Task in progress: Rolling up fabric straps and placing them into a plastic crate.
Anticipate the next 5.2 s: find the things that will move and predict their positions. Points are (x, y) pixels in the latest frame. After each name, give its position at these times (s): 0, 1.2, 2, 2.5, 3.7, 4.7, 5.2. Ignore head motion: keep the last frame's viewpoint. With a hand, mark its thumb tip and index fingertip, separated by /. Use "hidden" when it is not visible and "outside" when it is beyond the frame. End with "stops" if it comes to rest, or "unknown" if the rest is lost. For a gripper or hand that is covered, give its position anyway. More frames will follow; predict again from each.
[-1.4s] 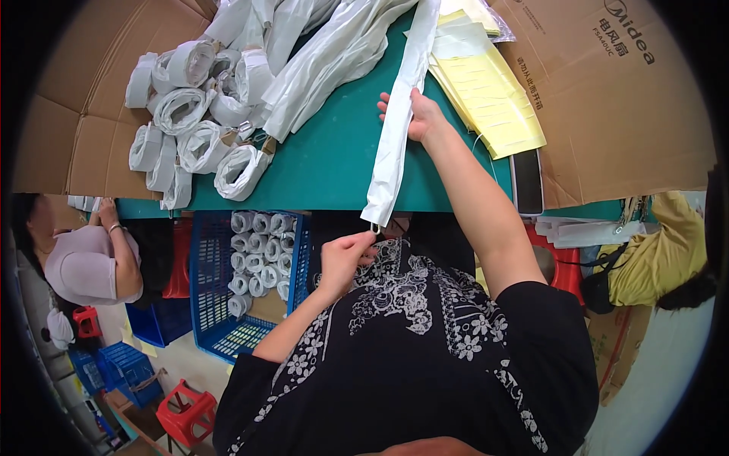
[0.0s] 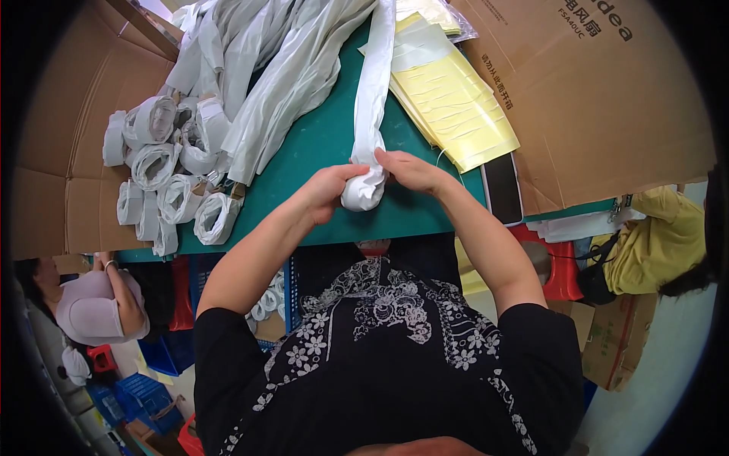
white wrapped fabric strap: (368, 142) (383, 172) (379, 166) (369, 177) (389, 152) (466, 98) (465, 98)
left hand: (364, 168)/(375, 174) (376, 216)/(384, 207) (378, 206)/(372, 175) (370, 184)/(374, 184) (361, 120)/(387, 128) (434, 71)/(429, 66) (430, 58)/(427, 54)
right hand: (370, 157)/(357, 166) (392, 173)/(372, 170) (380, 170)/(369, 169) (369, 179)/(360, 148) (393, 180)/(405, 150) (453, 121)/(465, 114) (452, 121)/(463, 115)

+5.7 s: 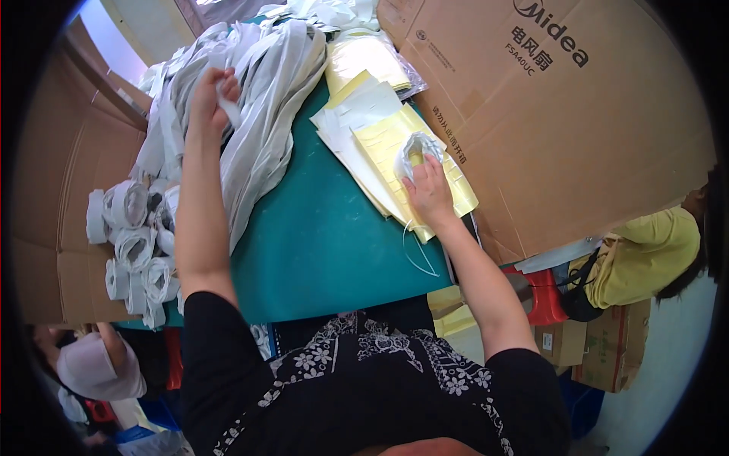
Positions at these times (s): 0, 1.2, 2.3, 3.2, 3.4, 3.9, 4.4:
white wrapped fabric strap: (418, 157) (282, 237) (254, 249) (276, 253) (283, 280) (333, 292) (308, 289)
small white adhesive strip: (229, 108) (271, 263) (270, 249) (292, 218) (279, 237) (329, 298) (310, 299)
left hand: (229, 74)/(235, 75) (275, 251)/(264, 254) (282, 288)/(281, 246) (274, 255)/(258, 234) (282, 261)/(275, 233) (318, 299)/(323, 283) (306, 304)/(308, 290)
right hand: (406, 180)/(416, 172) (300, 259)/(299, 243) (288, 283)/(279, 268) (300, 260)/(302, 250) (302, 277)/(300, 263) (326, 278)/(325, 275) (310, 267)/(309, 280)

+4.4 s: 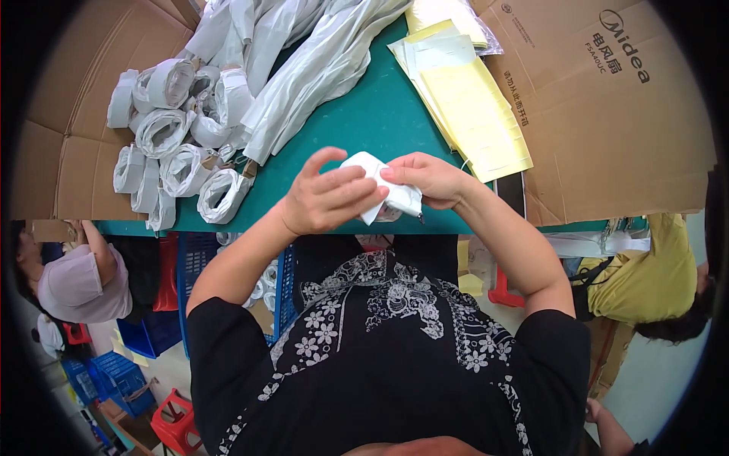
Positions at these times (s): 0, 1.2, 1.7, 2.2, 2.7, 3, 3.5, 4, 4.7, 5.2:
white wrapped fabric strap: (383, 189) (248, 141) (127, 131) (121, 141) stops
white wrapped fabric strap: hidden hidden hidden (322, 73) (381, 80) (398, 92) (392, 108) (388, 110) (385, 112) (381, 112)
left hand: (370, 209)/(380, 192) (260, 178)/(262, 153) (122, 136)/(115, 123) (330, 94)/(323, 85) (382, 100)/(371, 97) (360, 157)/(357, 130) (352, 219)/(354, 206) (350, 203)/(347, 188) (346, 219)/(341, 212) (343, 243)/(339, 236)
right hand: (383, 170)/(373, 187) (318, 161)/(318, 124) (362, 116)/(364, 122) (361, 73)/(352, 96) (381, 61)/(372, 67) (389, 88)/(384, 93) (393, 85)/(381, 90) (404, 91)/(389, 92) (396, 92)/(385, 96) (391, 93)/(381, 98)

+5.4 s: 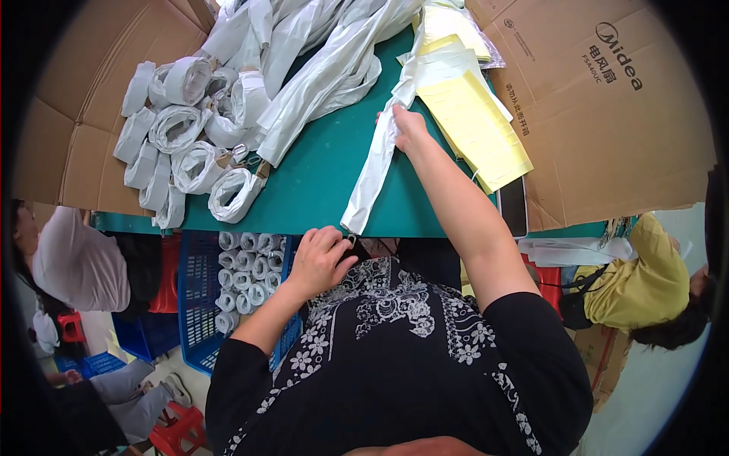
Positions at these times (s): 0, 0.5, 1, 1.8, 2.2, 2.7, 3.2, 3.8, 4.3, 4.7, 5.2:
white wrapped fabric strap: (388, 123) (396, 113) (358, 108) (373, 106) (399, 100) (412, 132) (413, 163) (406, 172) (418, 161) (422, 174) (413, 171)
left hand: (352, 257)/(348, 248) (371, 197)/(394, 194) (213, 239)/(218, 255) (276, 230)/(281, 227) (349, 202)/(361, 191) (394, 212)/(402, 204) (403, 176)/(405, 187) (404, 159)/(412, 174) (391, 141)/(386, 165) (409, 200)/(418, 192) (404, 163)/(406, 172)
right hand: (396, 105)/(386, 111) (393, 105)/(379, 107) (437, 29)/(429, 25) (457, 5)/(461, 14) (452, 6)/(456, 19) (405, 143)/(393, 147) (415, 150)/(401, 149) (410, 176)/(401, 172) (416, 165)/(403, 165) (426, 163)/(406, 156) (414, 161)/(406, 150)

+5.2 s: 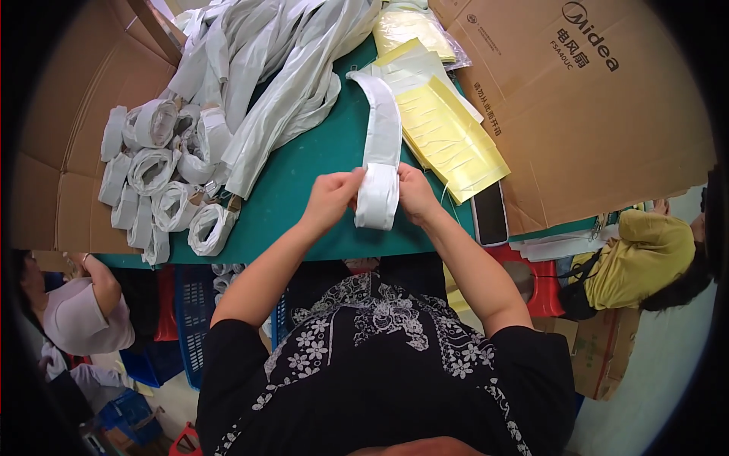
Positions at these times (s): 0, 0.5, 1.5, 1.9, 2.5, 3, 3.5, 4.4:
white wrapped fabric strap: (378, 188) (379, 185) (368, 177) (397, 174) (480, 117) (431, 124) (433, 126) (378, 141)
small white adhesive strip: hidden hidden hidden hidden hidden (358, 64) (361, 24) (349, 168)
left hand: (367, 182)/(372, 190) (379, 227)/(378, 214) (363, 158)/(373, 153) (369, 142)/(389, 158) (375, 81)/(357, 79) (358, 51)/(358, 57) (348, 27)/(352, 23) (372, 162)/(362, 162)
right hand: (378, 177)/(370, 167) (383, 171)/(374, 144) (372, 195)/(377, 175) (405, 192)/(411, 171) (489, 127)/(476, 121) (433, 131)/(437, 130) (436, 132)/(438, 130) (386, 167)/(396, 144)

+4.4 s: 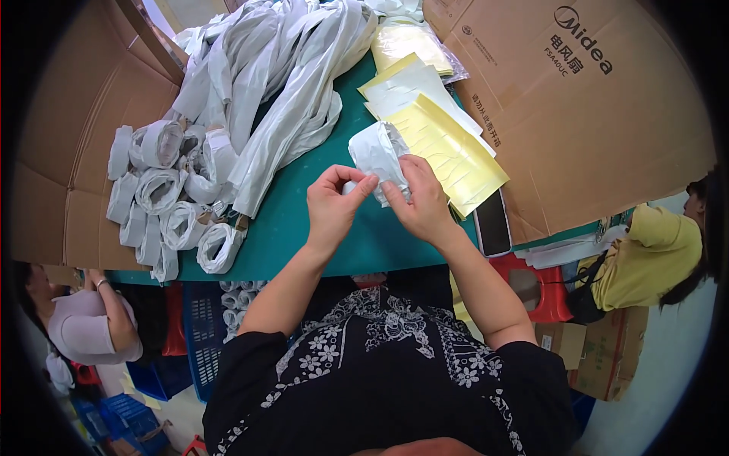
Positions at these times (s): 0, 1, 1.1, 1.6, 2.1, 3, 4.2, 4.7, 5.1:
white wrapped fabric strap: (379, 160) (373, 169) (380, 167) (355, 182) (342, 191) (357, 194) (366, 232) (352, 230) (371, 198)
small white adhesive strip: (352, 187) (339, 200) (344, 198) (347, 196) (350, 193) (366, 179) (369, 227) hidden hidden
left hand: (374, 181)/(364, 181) (358, 192)/(342, 189) (357, 193)/(344, 186) (373, 219)/(368, 185) (346, 229)/(363, 192) (353, 212)/(316, 171) (352, 249)/(359, 235) (358, 241)/(365, 233) (343, 228)/(340, 217)
right hand: (388, 185)/(397, 162) (385, 194)/(384, 174) (387, 192)/(390, 172) (376, 213)/(365, 189) (363, 228)/(372, 190) (382, 208)/(387, 194) (373, 214)/(371, 214) (375, 216)/(363, 215) (394, 206)/(385, 195)

